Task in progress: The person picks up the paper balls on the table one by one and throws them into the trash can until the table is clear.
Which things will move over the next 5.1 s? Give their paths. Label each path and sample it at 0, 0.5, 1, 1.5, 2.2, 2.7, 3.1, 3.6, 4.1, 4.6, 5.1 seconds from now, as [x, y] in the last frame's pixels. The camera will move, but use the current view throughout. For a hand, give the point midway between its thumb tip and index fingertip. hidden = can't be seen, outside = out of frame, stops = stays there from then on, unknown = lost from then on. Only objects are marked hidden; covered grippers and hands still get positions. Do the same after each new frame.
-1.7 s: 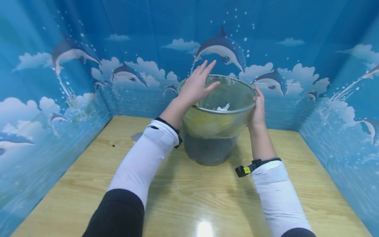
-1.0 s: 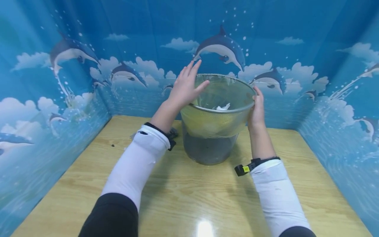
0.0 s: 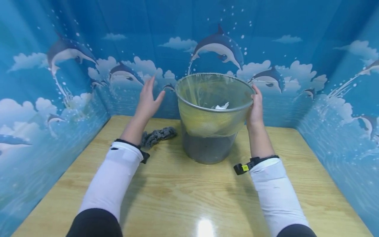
crumpled gray paper ball: [150, 138] [150, 138] [150, 138] [150, 138] [150, 137] [152, 137] [152, 136] [150, 129] [147, 122] [149, 106] [150, 88]
left hand: [158, 83] [150, 100] [150, 113] [152, 124] [156, 135] [155, 138] [152, 137] [150, 129] [148, 121] [149, 104] [152, 86]

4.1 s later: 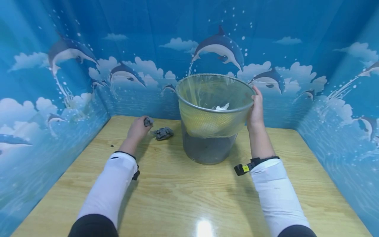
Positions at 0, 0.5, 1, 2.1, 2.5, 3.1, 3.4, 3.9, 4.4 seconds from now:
crumpled gray paper ball: [148, 122] [149, 106] [151, 89] [192, 78] [205, 80] [210, 81] [216, 107] stops
left hand: [148, 122] [150, 105] [153, 86] [195, 75] [210, 77] [215, 78] [219, 77] [213, 75] unknown

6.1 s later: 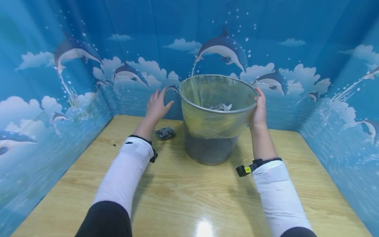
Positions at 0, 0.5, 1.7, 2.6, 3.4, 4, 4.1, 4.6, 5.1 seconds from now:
crumpled gray paper ball: [166, 134] [166, 134] [170, 136] [170, 137] [170, 137] [168, 130] [167, 127] [160, 113] [159, 101]
left hand: [168, 94] [170, 110] [171, 135] [170, 138] [170, 137] [167, 131] [166, 127] [160, 112] [160, 99]

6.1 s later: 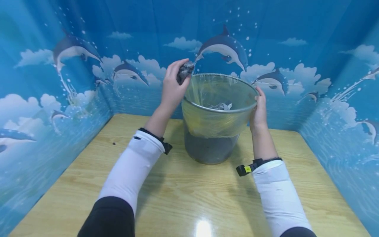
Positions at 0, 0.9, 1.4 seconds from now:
crumpled gray paper ball: [185, 71] [210, 84] hidden
left hand: [188, 67] [214, 83] [213, 80]

